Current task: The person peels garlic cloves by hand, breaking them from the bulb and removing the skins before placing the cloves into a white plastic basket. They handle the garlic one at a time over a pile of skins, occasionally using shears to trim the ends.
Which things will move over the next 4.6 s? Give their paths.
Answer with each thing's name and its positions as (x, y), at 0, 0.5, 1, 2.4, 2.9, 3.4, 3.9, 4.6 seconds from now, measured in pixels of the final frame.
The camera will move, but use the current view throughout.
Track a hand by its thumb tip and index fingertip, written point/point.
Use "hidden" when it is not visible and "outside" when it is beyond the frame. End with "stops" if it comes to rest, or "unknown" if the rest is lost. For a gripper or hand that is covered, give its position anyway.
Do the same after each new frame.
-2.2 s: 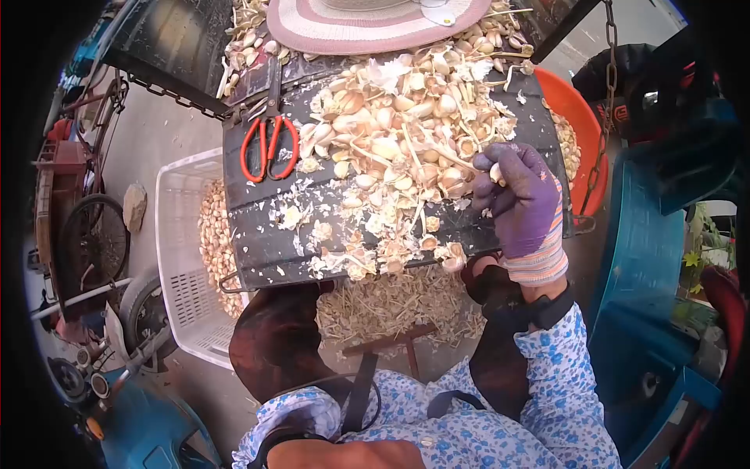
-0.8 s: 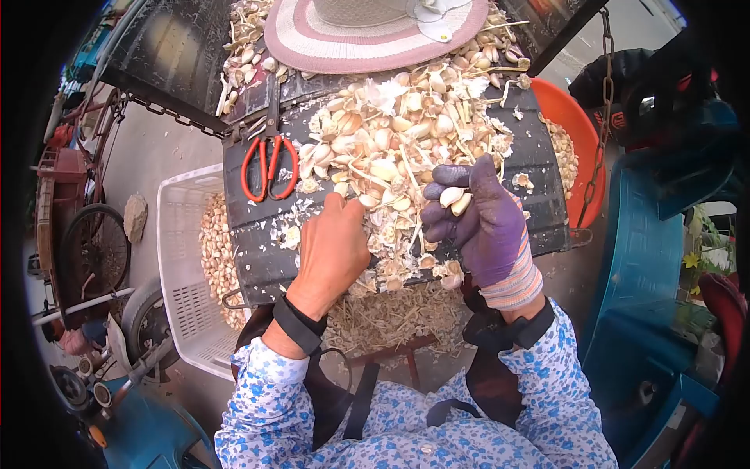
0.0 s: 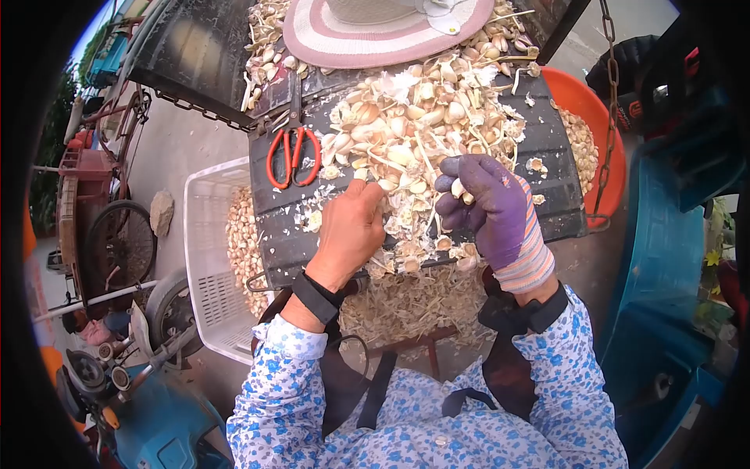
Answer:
handful of small garlic cloves: (462, 191) hidden hidden hidden hidden hidden hidden (404, 217)
pair of joined garlic cloves: hidden hidden hidden hidden hidden hidden (353, 202) (371, 223)
left hand: (376, 206)/(374, 201) (392, 188)/(400, 179) (389, 188)/(390, 176) outside (271, 229)/(258, 202) (357, 172)/(359, 167) (347, 200)/(363, 176) (374, 233)/(379, 206)
right hand: (467, 161)/(447, 170) (439, 178)/(433, 186) (472, 167)/(467, 180) (471, 159)/(462, 151) (486, 156)/(476, 155) (487, 164)/(476, 158) (445, 177)/(437, 173) (378, 228)/(384, 222)

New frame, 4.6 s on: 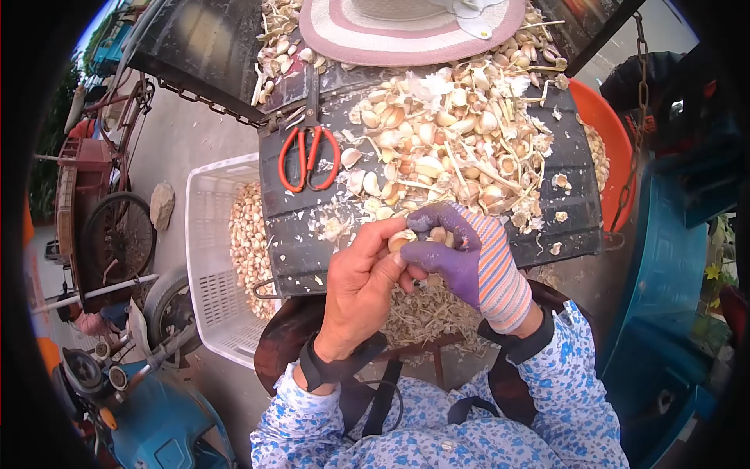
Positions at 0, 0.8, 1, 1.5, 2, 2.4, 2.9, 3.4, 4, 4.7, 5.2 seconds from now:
handful of small garlic cloves: (439, 237) (435, 253) (482, 215) (484, 208) (486, 210) (483, 211) hidden hidden hidden hidden hidden
pair of joined garlic cloves: (402, 240) (338, 264) (208, 256) hidden hidden hidden hidden hidden hidden hidden hidden
white garlic clove: (349, 157) (349, 157) (349, 157) (357, 170) (364, 183) (331, 215) hidden hidden hidden hidden hidden
pale garlic clove: hidden hidden hidden hidden hidden hidden hidden hidden hidden (375, 215) (398, 247)
left hand: (404, 251)/(410, 222) (338, 264)/(338, 250) (229, 246)/(211, 225) (355, 162)/(353, 158) (365, 191)/(362, 179) (336, 224)/(328, 210) outside outside (382, 197)/(386, 179) (380, 213)/(378, 207) (392, 251)/(396, 244)
right hand: (412, 248)/(416, 240) (414, 265)/(410, 235) (451, 224)/(450, 203) (456, 218)/(456, 204) (458, 215)/(457, 200) (455, 212)/(453, 200) (453, 209)/(451, 199) (456, 208)/(453, 199) (469, 198)/(463, 194) (453, 216)/(449, 211) (409, 256)/(407, 244)

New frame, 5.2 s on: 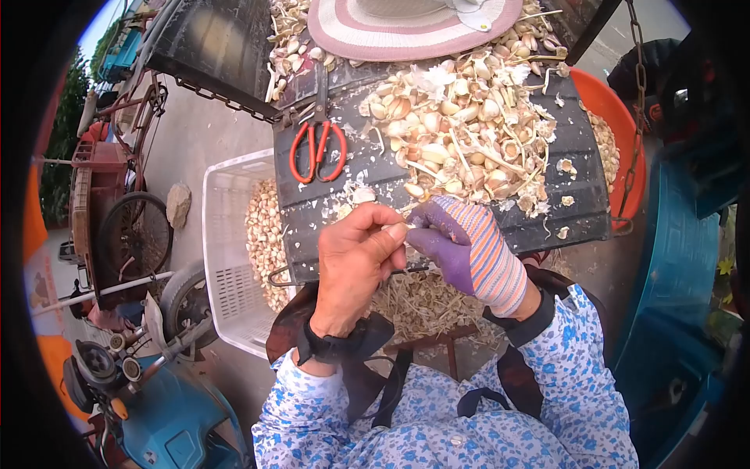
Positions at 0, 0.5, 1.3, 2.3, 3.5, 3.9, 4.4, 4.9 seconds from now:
handful of small garlic cloves: hidden hidden (465, 190) (473, 188) (488, 191) (490, 192) (523, 207) (551, 201)
left hand: (399, 230)/(403, 224) (364, 226)/(365, 215) (391, 193)/(388, 191) (416, 194)/(422, 184) (363, 198)/(361, 186) (362, 195)/(363, 193) (412, 193)/(416, 183) (407, 188)/(410, 186)
right hand: (415, 234)/(413, 223) (402, 267)/(408, 264) (466, 159)/(452, 162) (477, 157)/(460, 164) (497, 152)/(470, 164) (496, 157)/(471, 167) (517, 173)/(502, 179) (557, 161)/(538, 175)

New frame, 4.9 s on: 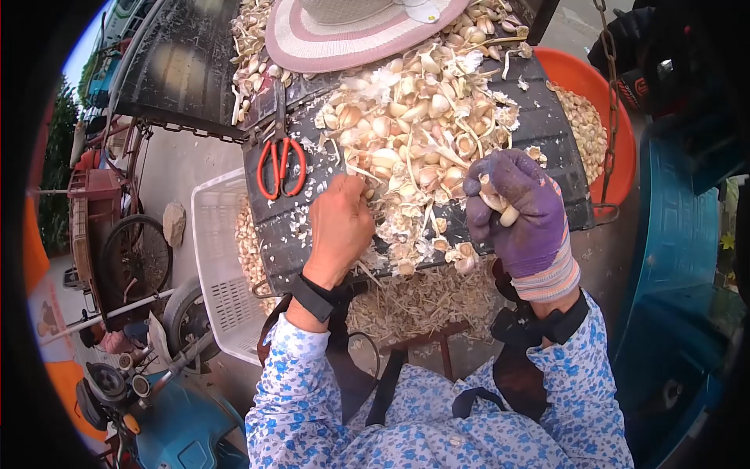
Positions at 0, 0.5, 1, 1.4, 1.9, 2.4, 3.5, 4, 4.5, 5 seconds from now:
handful of small garlic cloves: (497, 199) (506, 187) (681, 146) hidden hidden hidden hidden hidden hidden hidden
partial garlic bulb: hidden hidden hidden hidden hidden (400, 197) (374, 205) (374, 202) (368, 197) (394, 176)
left hand: (361, 197)/(365, 194) (383, 231)/(392, 205) (388, 198)/(389, 172) (383, 188)/(399, 156) (396, 221)/(398, 202) (401, 218)/(410, 229) (372, 211)/(374, 209) (354, 201)/(358, 200) (337, 209)/(343, 198) (336, 212)/(350, 195)
right hand: (499, 154)/(480, 172) (510, 146)/(490, 157) (689, 117)/(685, 111) (652, 120)/(642, 107) (449, 195)/(449, 174) (409, 194)/(405, 177) (389, 214)/(387, 193) (385, 215)/(383, 188) (379, 199)/(383, 176) (402, 184)/(404, 160)

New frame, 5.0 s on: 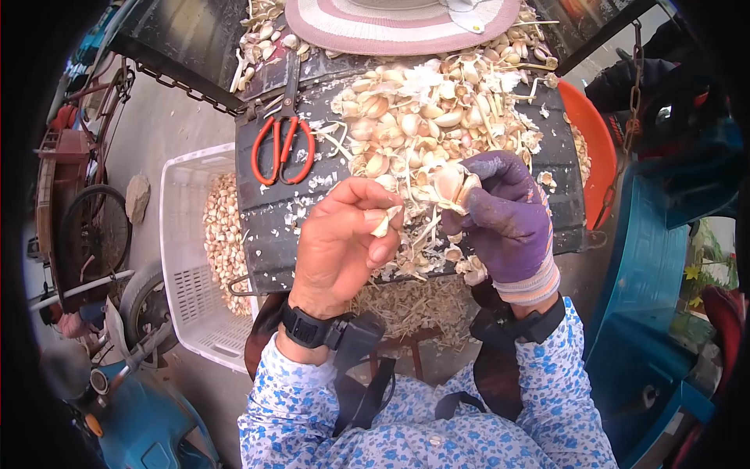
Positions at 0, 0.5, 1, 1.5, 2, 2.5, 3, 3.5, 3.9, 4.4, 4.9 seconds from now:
partial garlic bulb: (454, 185) (413, 223) (419, 233) (429, 216) (436, 217) (456, 218) (528, 145) hidden hidden hidden hidden
garlic piece with dry stem: hidden hidden hidden hidden hidden hidden hidden (492, 176) (492, 176) (426, 213) (439, 232)
left hand: (378, 213)/(394, 196) (422, 246)/(431, 237) (428, 250)/(432, 247) (406, 188)/(419, 211) (413, 194)/(422, 212) (392, 182)/(439, 201) (514, 104)/(533, 130) (477, 168)/(472, 162) (389, 222)/(390, 202) (410, 222)/(417, 210) (429, 234)/(428, 204)
right hand: (464, 195)/(464, 169) (419, 236)/(415, 205) (419, 226)/(412, 212) (428, 230)/(425, 192) (432, 235)/(428, 195) (443, 231)/(439, 203) (543, 264)/(578, 208) (573, 212)/(576, 188) (482, 263)/(474, 244) (432, 217)/(438, 195) (448, 228)/(449, 204)

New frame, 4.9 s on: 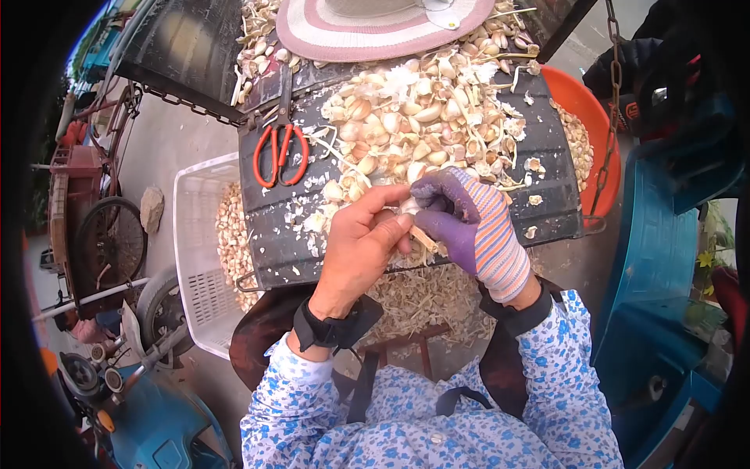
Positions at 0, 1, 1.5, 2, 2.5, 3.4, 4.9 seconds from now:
garlic piece with dry stem: (414, 218) (466, 221) (406, 232) (354, 242) (312, 250) hidden hidden
left hand: (407, 222)/(407, 194) (415, 246)/(410, 208) (460, 390)/(456, 366) (451, 405)/(444, 393) (299, 246)/(309, 235) (332, 200)/(329, 191) (362, 197)/(365, 205)
right hand: (423, 214)/(423, 191) (470, 243)/(464, 197) (472, 349)/(437, 300) (427, 326)/(385, 290) (369, 236)/(359, 207) (394, 189)/(390, 167) (373, 217)/(368, 192)

